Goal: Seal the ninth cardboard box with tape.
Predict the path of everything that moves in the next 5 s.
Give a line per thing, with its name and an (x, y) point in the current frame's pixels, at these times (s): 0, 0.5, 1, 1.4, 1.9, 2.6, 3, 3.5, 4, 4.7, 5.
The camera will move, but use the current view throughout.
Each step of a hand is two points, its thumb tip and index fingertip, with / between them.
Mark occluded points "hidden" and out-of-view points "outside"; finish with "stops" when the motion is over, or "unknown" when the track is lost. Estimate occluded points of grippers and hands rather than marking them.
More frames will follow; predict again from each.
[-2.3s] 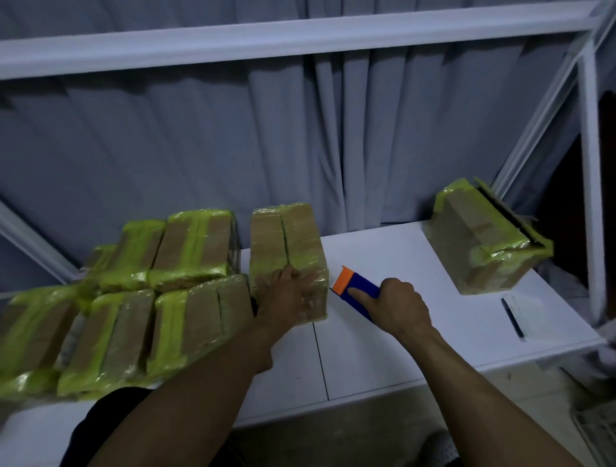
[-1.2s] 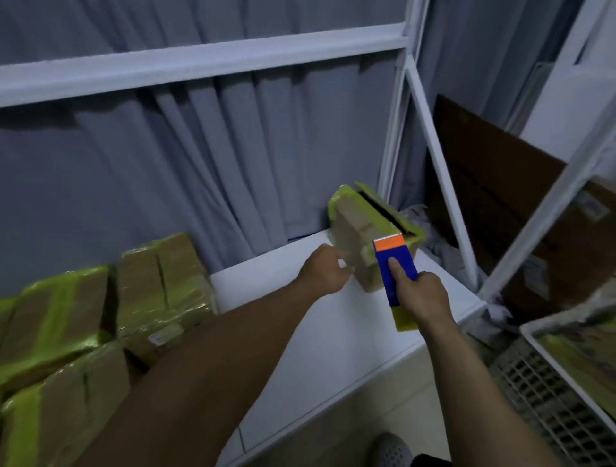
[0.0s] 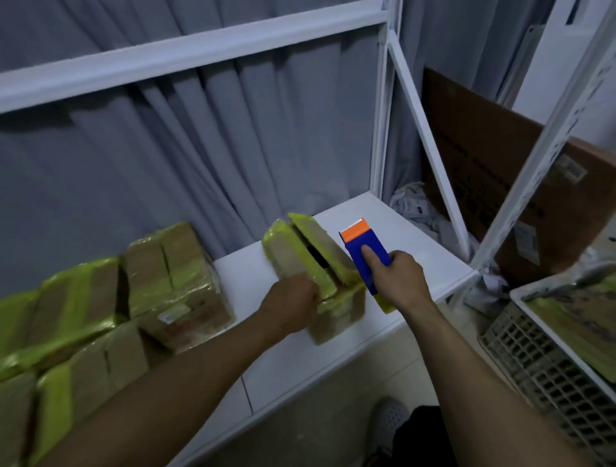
blue and orange tape dispenser with yellow tape: (368, 258) (357, 263) (318, 252) (290, 282) (262, 310) (236, 316) (252, 312) (249, 318) (246, 322) (253, 318) (251, 316)
cardboard box with yellow tape stripe and edges: (316, 277) (303, 304) (304, 316) (297, 331) (280, 348) (278, 349) stops
left hand: (316, 298)/(313, 301) (297, 318)/(303, 267) (319, 320)/(297, 277) (269, 362)/(262, 324) (232, 372)/(236, 345) (187, 309)/(194, 315) (140, 346)/(147, 352) (195, 347)/(184, 339) (215, 353)/(208, 340) (213, 330)/(206, 309) (211, 334)/(210, 311)
right hand: (366, 246)/(379, 273) (356, 263)/(371, 277) (326, 243)/(332, 271) (293, 263)/(302, 284) (251, 286)/(281, 311) (223, 300)/(248, 310) (231, 304)/(273, 304) (222, 318)/(267, 298) (219, 319)/(261, 305) (236, 299)/(269, 301) (239, 300)/(272, 301)

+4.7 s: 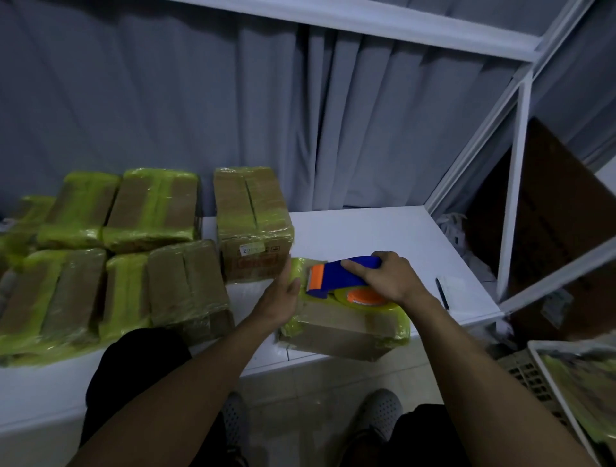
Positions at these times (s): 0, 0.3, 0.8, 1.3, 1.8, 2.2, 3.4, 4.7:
blue and orange tape dispenser with yellow tape: (347, 280) (347, 279) (365, 286) (357, 283) (366, 289) (391, 301) (411, 313) (448, 336)
cardboard box with yellow tape stripe and edges: (345, 311) (344, 311) (342, 307) (330, 304) (329, 310) (329, 311) (328, 310) (334, 305)
left hand: (298, 277)/(291, 256) (295, 279)/(295, 259) (290, 276)/(290, 259) (319, 306)/(305, 273) (317, 326)/(308, 273) (313, 327)/(311, 274) (346, 344)/(335, 277) (403, 369)/(390, 292)
right hand: (343, 259)/(362, 271) (346, 261)/(365, 273) (351, 269)/(381, 278) (347, 273)/(364, 277) (366, 266)/(382, 285) (375, 280)/(401, 295) (403, 294)/(422, 307) (446, 321)/(454, 331)

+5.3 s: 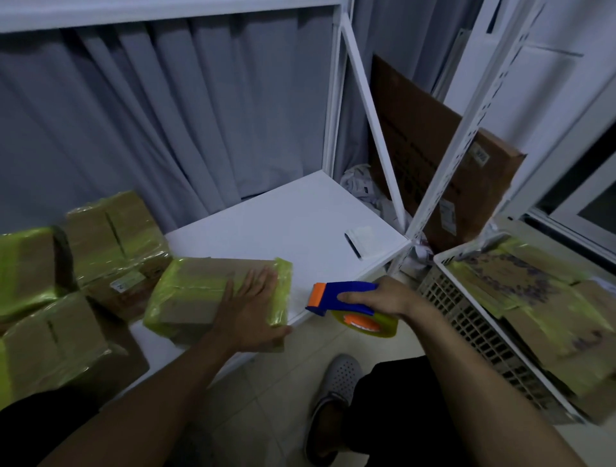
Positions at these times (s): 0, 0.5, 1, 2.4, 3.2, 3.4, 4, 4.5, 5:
blue and orange tape dispenser with yellow tape: (350, 303) (325, 296) (321, 292) (288, 305) (277, 303) (266, 299) (261, 292) (263, 286) (266, 286)
cardboard box with yellow tape stripe and edges: (220, 302) (220, 301) (221, 302) (235, 267) stops
left hand: (290, 325)/(272, 269) (293, 324)/(276, 268) (292, 328)/(279, 272) (233, 294)/(241, 294) (169, 312)/(172, 316) (163, 317)/(170, 316) (186, 307)/(182, 308) (211, 302)/(205, 312) (217, 298)/(211, 279)
right hand: (342, 294)/(359, 304) (311, 289)/(332, 293) (308, 295)/(334, 296) (277, 306)/(301, 307) (268, 305)/(296, 305) (253, 303)/(283, 294) (250, 301)/(277, 278) (252, 297)/(279, 274) (255, 297)/(282, 273)

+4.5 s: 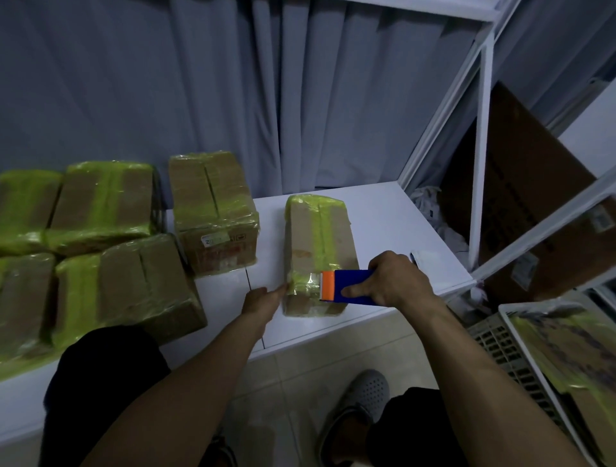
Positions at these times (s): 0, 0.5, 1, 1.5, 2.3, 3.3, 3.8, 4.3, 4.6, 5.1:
blue and orange tape dispenser with yellow tape: (353, 287) (355, 288) (355, 292) (380, 297) (368, 307) (365, 314) (391, 337) (348, 328) (332, 323) (352, 317)
cardboard box with yellow tape stripe and edges: (319, 254) (322, 254) (321, 256) (318, 260) (311, 264) (300, 260) stops
left hand: (288, 284)/(274, 290) (302, 283)/(296, 262) (309, 289)/(309, 276) (298, 289)/(300, 281) (316, 302)/(318, 293) (307, 306)/(325, 290) (302, 300)/(298, 295) (301, 326)/(299, 295) (304, 314)/(302, 294) (304, 310)/(298, 299)
right hand: (343, 295)/(370, 280) (345, 296)/(371, 279) (347, 297)/(373, 287) (371, 301)/(401, 297) (358, 313)/(386, 305) (352, 317)/(381, 313) (381, 339)/(407, 341) (335, 327)/(362, 329) (323, 322)/(349, 324) (344, 315)/(368, 321)

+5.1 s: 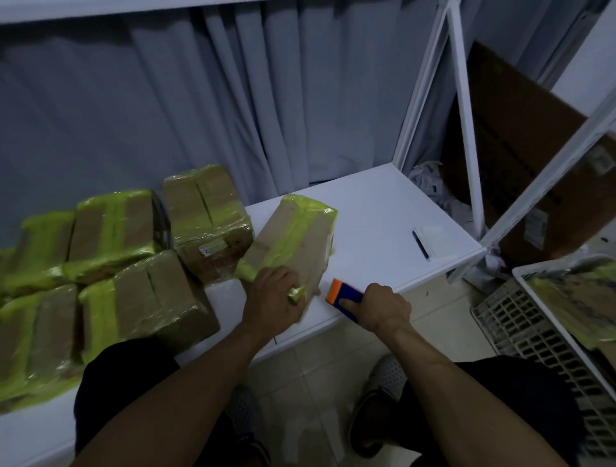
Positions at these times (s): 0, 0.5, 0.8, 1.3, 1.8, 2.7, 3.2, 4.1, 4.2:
blue and orange tape dispenser with yellow tape: (351, 300) (393, 263) (392, 259) (402, 263) (381, 275) (339, 294) (333, 296) (328, 302) (325, 304)
cardboard box with yellow tape stripe and edges: (289, 256) (335, 255) (326, 248) (328, 255) (311, 253) (295, 253) stops
left hand: (302, 300)/(294, 291) (315, 289)/(326, 262) (319, 283)/(324, 240) (325, 287)/(313, 242) (342, 294)/(332, 255) (296, 273)/(305, 279) (295, 290)/(306, 288) (287, 304)/(295, 297) (285, 305)/(293, 300)
right hand: (342, 300)/(369, 302) (388, 260)/(408, 284) (387, 255)/(409, 277) (397, 253)/(418, 278) (373, 265)/(393, 288) (328, 292)/(351, 298) (322, 295)/(344, 297) (321, 297)/(328, 299) (316, 296)/(327, 301)

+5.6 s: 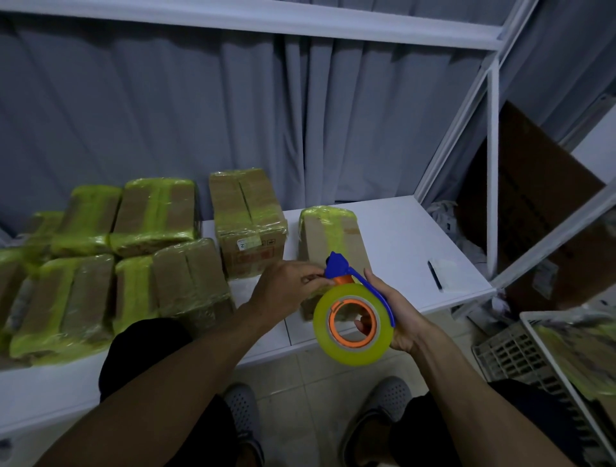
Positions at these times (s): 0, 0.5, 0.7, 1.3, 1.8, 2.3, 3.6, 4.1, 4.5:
blue and orange tape dispenser with yellow tape: (353, 313) (354, 311) (354, 307) (323, 287) (322, 290) (317, 288) (310, 291) (310, 289) (310, 283)
left hand: (332, 279)/(328, 271) (332, 272)/(326, 265) (336, 270)/(329, 256) (329, 265)/(330, 269) (330, 269)/(331, 269) (328, 268)/(326, 267) (319, 269)/(314, 272) (319, 268)/(315, 270) (318, 269)/(316, 263)
right hand: (359, 275)/(338, 295) (365, 267)/(336, 290) (368, 260)/(336, 282) (345, 269)/(345, 248) (354, 280)/(345, 266) (369, 276)/(354, 261) (341, 279)/(338, 274) (348, 267)/(337, 257) (329, 257)/(337, 259)

